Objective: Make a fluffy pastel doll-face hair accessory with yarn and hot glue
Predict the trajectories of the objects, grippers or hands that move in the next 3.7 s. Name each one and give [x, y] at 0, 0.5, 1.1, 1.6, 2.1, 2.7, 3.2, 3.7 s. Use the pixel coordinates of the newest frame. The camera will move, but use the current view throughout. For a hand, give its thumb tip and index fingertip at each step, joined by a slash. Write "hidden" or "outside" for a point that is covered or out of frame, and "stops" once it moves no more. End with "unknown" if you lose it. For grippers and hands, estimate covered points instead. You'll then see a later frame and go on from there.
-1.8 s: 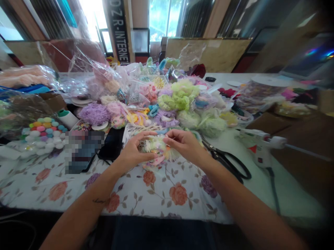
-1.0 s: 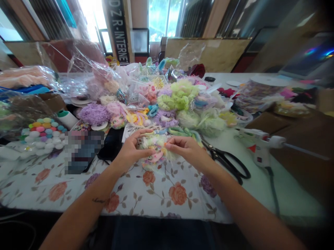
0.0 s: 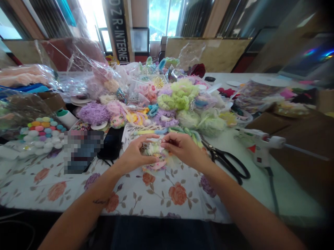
doll head with pastel yarn hair: [154, 154] [154, 153] [154, 151] [155, 153] [154, 154] [157, 159] [161, 160] [162, 155]
left hand: [160, 160]/[159, 138] [160, 158]/[158, 136] [159, 156]/[157, 135] [160, 158]/[158, 137] [160, 159]/[158, 137] [159, 162]/[158, 135] [148, 138]/[154, 132] [160, 152]/[156, 144]
right hand: [160, 143]/[165, 147] [162, 142]/[165, 144] [161, 141]/[164, 146] [162, 143]/[166, 149] [163, 144]/[166, 148] [168, 145]/[166, 138] [169, 158]/[170, 152] [170, 150]/[174, 153]

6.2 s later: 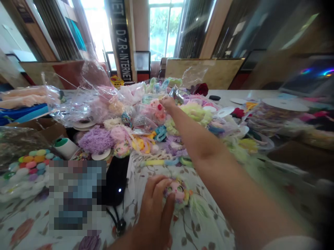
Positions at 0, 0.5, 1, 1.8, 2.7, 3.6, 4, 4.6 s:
clear plastic bag of fabric flowers: [155, 111] [183, 99] [171, 183] [164, 183] [167, 185] [168, 200] [167, 202] [167, 197]
left hand: [168, 199]/[173, 183] [160, 180]/[154, 168] [156, 180]/[155, 180] [143, 166]/[139, 163] [148, 170]/[148, 167] [154, 175]/[149, 164] [149, 171]/[145, 167] [146, 167]/[144, 166]
right hand: [158, 94]/[160, 93] [199, 92]/[204, 96] [200, 176]/[207, 176] [224, 153]/[222, 137] [234, 169]/[245, 138] [189, 177]/[174, 170] [172, 187]/[186, 193] [171, 172]/[166, 170]

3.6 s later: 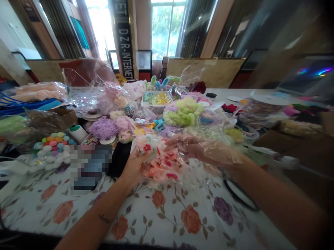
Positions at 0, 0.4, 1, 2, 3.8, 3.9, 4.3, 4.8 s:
clear plastic bag of fabric flowers: [163, 161] [162, 162] [163, 163] [160, 154] [159, 83] [157, 90] [159, 106] [160, 109]
small pale mint fabric flower: hidden hidden hidden [190, 127] [172, 65] [169, 73] [178, 93] [168, 153]
left hand: [153, 150]/[149, 144] [150, 146]/[146, 145] [147, 144]/[145, 145] [135, 144]/[138, 140] [146, 149]/[143, 142] [145, 149]/[143, 142] [146, 149]/[144, 144] [153, 150]/[154, 150]
right hand: [179, 146]/[169, 143] [166, 155]/[177, 161] [167, 148]/[163, 148] [194, 123]/[201, 125] [178, 68]/[179, 70] [173, 78]/[173, 80] [179, 97]/[181, 97] [176, 155]/[180, 160]

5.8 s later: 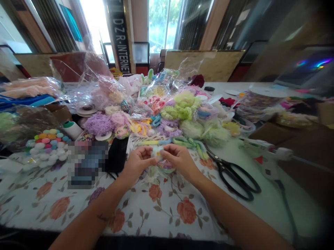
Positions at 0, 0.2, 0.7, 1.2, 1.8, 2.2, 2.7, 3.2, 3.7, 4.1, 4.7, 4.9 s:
small pale mint fabric flower: [157, 152] [160, 150] [156, 150] [161, 157] [165, 151] [169, 149] [160, 161] [161, 161] [156, 161] stops
left hand: [160, 159]/[156, 151] [149, 145]/[152, 148] [154, 150]/[152, 149] [158, 154]/[156, 155] [159, 159]/[155, 142] [156, 153]/[152, 143] [167, 168]/[165, 156] [158, 163]/[164, 156] [163, 163]/[162, 158] [162, 160]/[163, 157] [160, 158]/[158, 156] [160, 159]/[158, 156]
right hand: [160, 150]/[162, 155] [163, 146]/[167, 152] [163, 146]/[161, 151] [162, 159]/[161, 159] [167, 151]/[169, 150] [171, 152]/[171, 151] [162, 163]/[161, 160] [167, 161]/[162, 160] [165, 165]/[158, 165] [165, 161]/[161, 161] stops

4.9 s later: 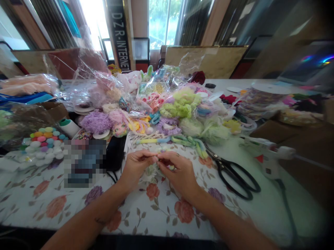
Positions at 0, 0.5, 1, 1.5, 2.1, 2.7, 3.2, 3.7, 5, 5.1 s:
small pale mint fabric flower: [155, 159] [159, 162] hidden hidden hidden [157, 160] [158, 155] hidden [151, 149] [151, 148]
white hot glue gun with red trigger: [268, 151] [268, 151] [268, 151] [268, 151] [268, 151] [268, 151] [268, 151] [268, 151] [189, 174] [189, 174]
left hand: [158, 157]/[156, 155] [161, 171]/[167, 152] [159, 168]/[169, 160] [157, 161]/[162, 158] [158, 158]/[158, 156] [158, 158]/[158, 156] [155, 156]/[154, 153] [146, 152]/[144, 147] [149, 150]/[146, 148] [149, 150]/[146, 148]
right hand: [160, 161]/[157, 158] [161, 161]/[161, 161] [160, 163]/[161, 161] [161, 160]/[160, 158] [160, 158]/[159, 156] [159, 158]/[158, 156] [164, 154]/[163, 150] [292, 171]/[299, 168] [174, 184]/[172, 193] [173, 183]/[177, 202]

